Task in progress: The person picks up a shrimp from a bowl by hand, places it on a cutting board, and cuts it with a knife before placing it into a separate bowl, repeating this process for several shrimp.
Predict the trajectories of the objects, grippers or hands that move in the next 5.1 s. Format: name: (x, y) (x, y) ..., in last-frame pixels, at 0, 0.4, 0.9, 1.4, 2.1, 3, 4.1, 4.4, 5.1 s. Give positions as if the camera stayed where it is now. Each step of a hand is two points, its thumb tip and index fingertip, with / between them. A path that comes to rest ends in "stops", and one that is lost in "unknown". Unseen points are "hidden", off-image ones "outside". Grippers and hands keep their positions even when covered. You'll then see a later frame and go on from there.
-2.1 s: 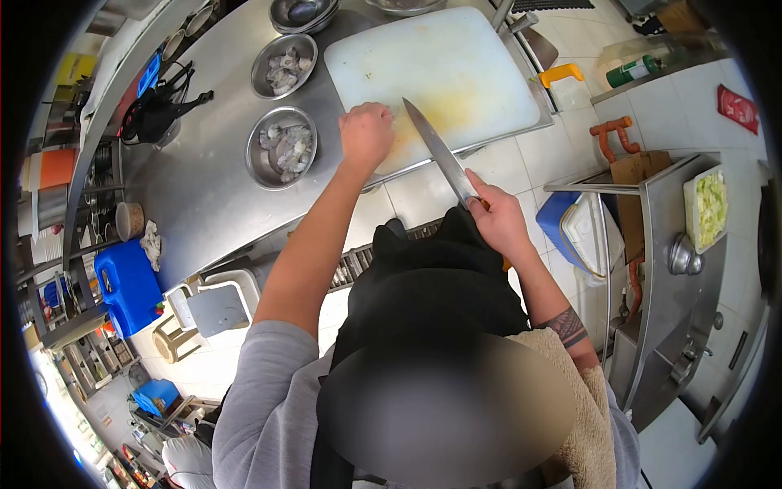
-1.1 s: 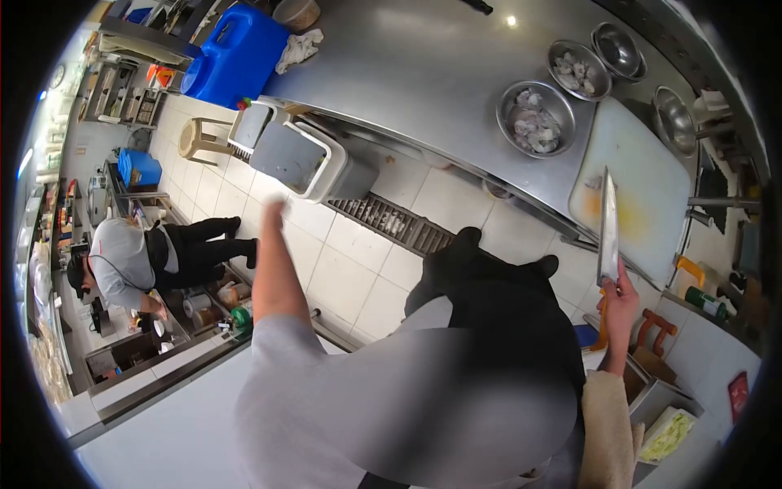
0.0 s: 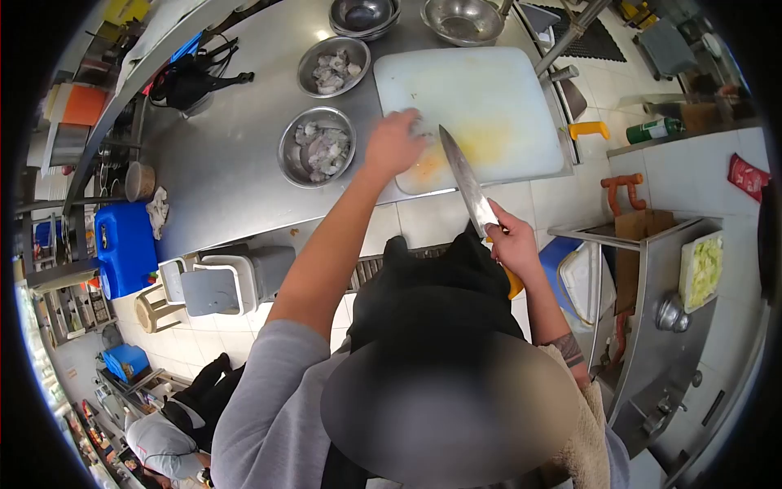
chef's knife with yellow handle: (477, 204) (455, 169) (471, 203) (487, 207) (478, 208) (481, 253) (482, 235) (478, 235) (481, 226)
raw peeled shrimp: (422, 132) (382, 65) hidden hidden hidden hidden hidden hidden hidden
left hand: (413, 134)/(415, 117) (379, 76)/(376, 63) (335, 157)/(323, 155) (421, 159)/(423, 143) (423, 151)/(429, 142) (430, 148)/(424, 146) (427, 146)/(423, 143) (425, 146)/(423, 141) (434, 149)/(435, 129)
right hand: (488, 225)/(486, 198) (467, 184)/(461, 153) (484, 220)/(480, 191) (496, 225)/(497, 200) (489, 217)/(483, 195) (496, 269)/(490, 243) (496, 249)/(490, 222) (491, 244)/(484, 220) (492, 239)/(487, 215)

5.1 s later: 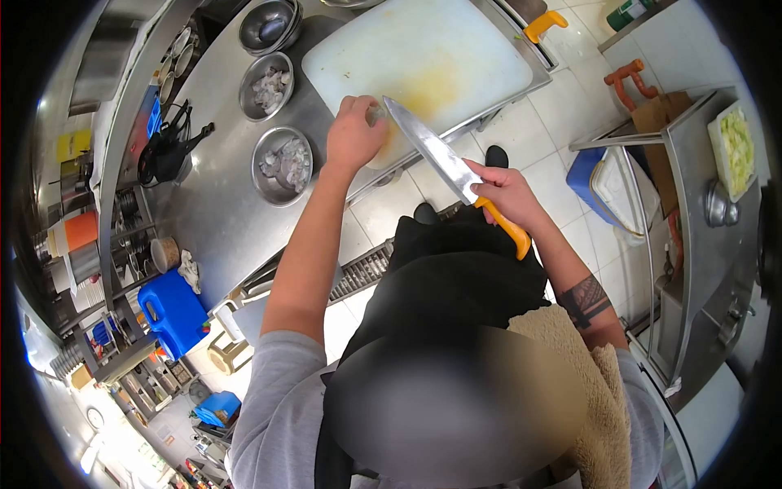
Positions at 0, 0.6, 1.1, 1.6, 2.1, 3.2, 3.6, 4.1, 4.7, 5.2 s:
chef's knife with yellow handle: (457, 175) (461, 186) (458, 185) (466, 184) (461, 188) (462, 172) (465, 173) (447, 152) (433, 140) (353, 109)
left hand: (380, 118)/(374, 98) (372, 113)/(376, 99) (366, 109)/(368, 107) (384, 120)/(375, 115) (372, 114)/(368, 116) (322, 338)/(312, 334) (371, 259)/(370, 262) (371, 133)/(369, 126) (359, 120)/(349, 109) (242, 88)/(236, 83)
right hand: (474, 185)/(461, 161) (480, 196)/(465, 171) (476, 194)/(461, 167) (483, 194)/(470, 168) (480, 198)/(466, 172) (476, 185)/(466, 160) (480, 193)/(472, 162) (482, 165)/(451, 142) (446, 151)/(434, 122) (367, 121)/(357, 87)

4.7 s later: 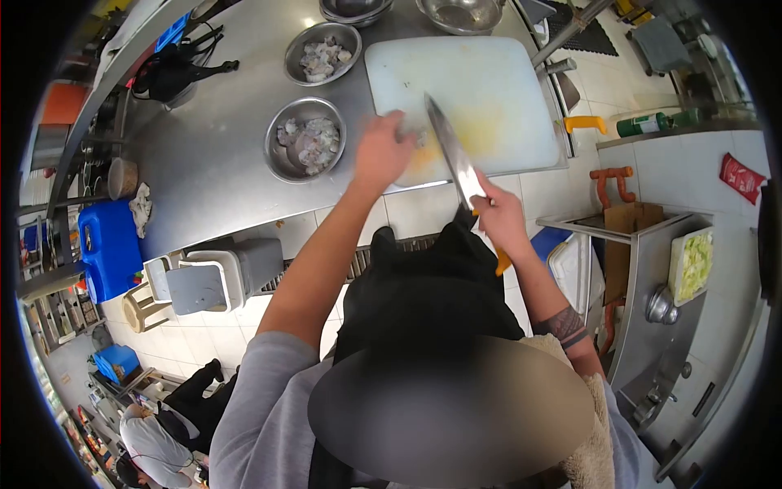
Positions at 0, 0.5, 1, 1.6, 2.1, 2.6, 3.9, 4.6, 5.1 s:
chef's knife with yellow handle: (467, 181) (437, 126) (475, 192) (469, 200) (473, 206) (471, 212) (432, 270) (476, 202) (464, 220)
raw peeled shrimp: hidden hidden hidden hidden (322, 117) (393, 146) (404, 157) (410, 137) (408, 146)
left hand: (407, 132)/(402, 118) (314, 41)/(308, 33) (387, 114)/(393, 108) (331, 138)/(321, 131) (319, 114)/(315, 125) (407, 133)/(387, 133) (408, 162)/(414, 149) (413, 146)/(422, 129) (411, 154)/(417, 135)
right hand: (474, 195)/(473, 166) (449, 144)/(447, 108) (482, 210)/(483, 180) (478, 217)/(479, 188) (480, 226)/(479, 197) (478, 226)/(477, 202) (455, 276)/(447, 252) (486, 215)/(484, 190) (475, 232)/(471, 208)

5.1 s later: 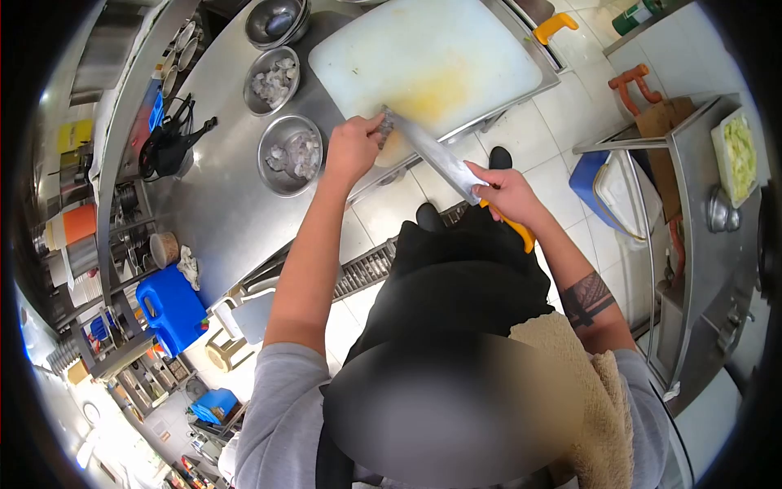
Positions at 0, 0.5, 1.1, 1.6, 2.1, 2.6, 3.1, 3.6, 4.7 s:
chef's knife with yellow handle: (459, 177) (459, 211) (475, 210) (480, 193) (468, 193) (465, 196) (455, 197) (454, 196) (434, 169)
left hand: (380, 134)/(380, 113) (378, 134)/(378, 113) (386, 122)/(377, 119) (384, 123)/(378, 121) (386, 121)/(381, 120) (374, 121)/(372, 125) (362, 123)/(361, 122) (328, 136)/(326, 131) (195, 398)/(193, 392)
right hand: (474, 186)/(464, 162) (474, 222)/(464, 197) (495, 222)/(483, 196) (497, 206)/(488, 179) (484, 203)/(471, 175) (484, 207)/(472, 179) (477, 207)/(463, 180) (474, 207)/(462, 179) (450, 185)/(437, 157)

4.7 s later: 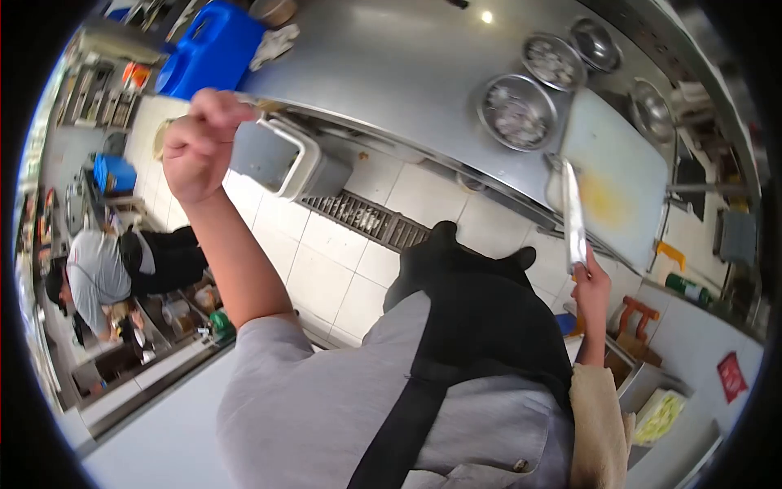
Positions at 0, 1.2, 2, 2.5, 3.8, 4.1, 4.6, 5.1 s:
chef's knife with yellow handle: (577, 244) (596, 271) (586, 237) (585, 246) (590, 261) (587, 267) (591, 249) (577, 268)
raw peeled shrimp: (556, 163) (565, 182) (564, 180) (569, 181) hidden hidden hidden hidden
raw peeled shrimp: hidden hidden hidden hidden hidden (575, 157) (593, 193) (583, 196)
left hand: (197, 164)/(207, 153) (582, 190)/(587, 180) (579, 193)/(582, 188) (591, 192)/(597, 175) (547, 101)/(542, 108) (584, 156)/(568, 148) (592, 195)/(594, 183) (580, 198)/(584, 190)
right hand: (577, 264)/(584, 241) (594, 290)/(607, 273) (584, 261)/(593, 238) (586, 257)/(592, 240) (590, 276)/(597, 258) (589, 281)/(595, 264) (593, 262)/(597, 245) (579, 285)/(582, 268)

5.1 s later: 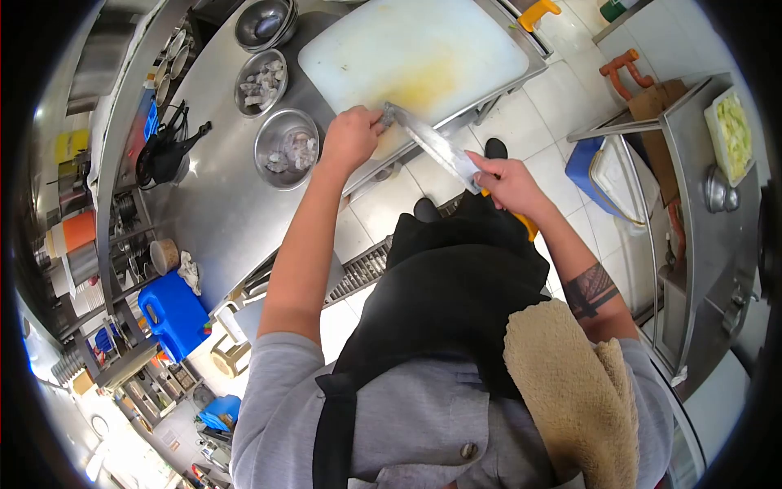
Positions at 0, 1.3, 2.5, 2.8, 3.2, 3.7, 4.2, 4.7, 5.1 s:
chef's knife with yellow handle: (458, 165) (474, 198) (472, 210) (478, 187) (466, 174) (459, 172) (451, 172) (450, 155) (453, 154)
left hand: (382, 126)/(380, 114) (372, 116)/(369, 112) (384, 116)/(374, 120) (378, 110)/(368, 113) (374, 110)/(369, 112) (371, 110)/(364, 113) (332, 106)/(330, 104) (199, 366)/(196, 361) (361, 289)/(362, 290)
right hand: (478, 175)/(466, 158) (495, 207)/(483, 189) (493, 218)/(480, 200) (497, 200)/(487, 177) (486, 184)/(474, 157) (481, 182)/(467, 158) (477, 181)/(460, 158) (470, 172)/(459, 149) (469, 166)/(457, 142)

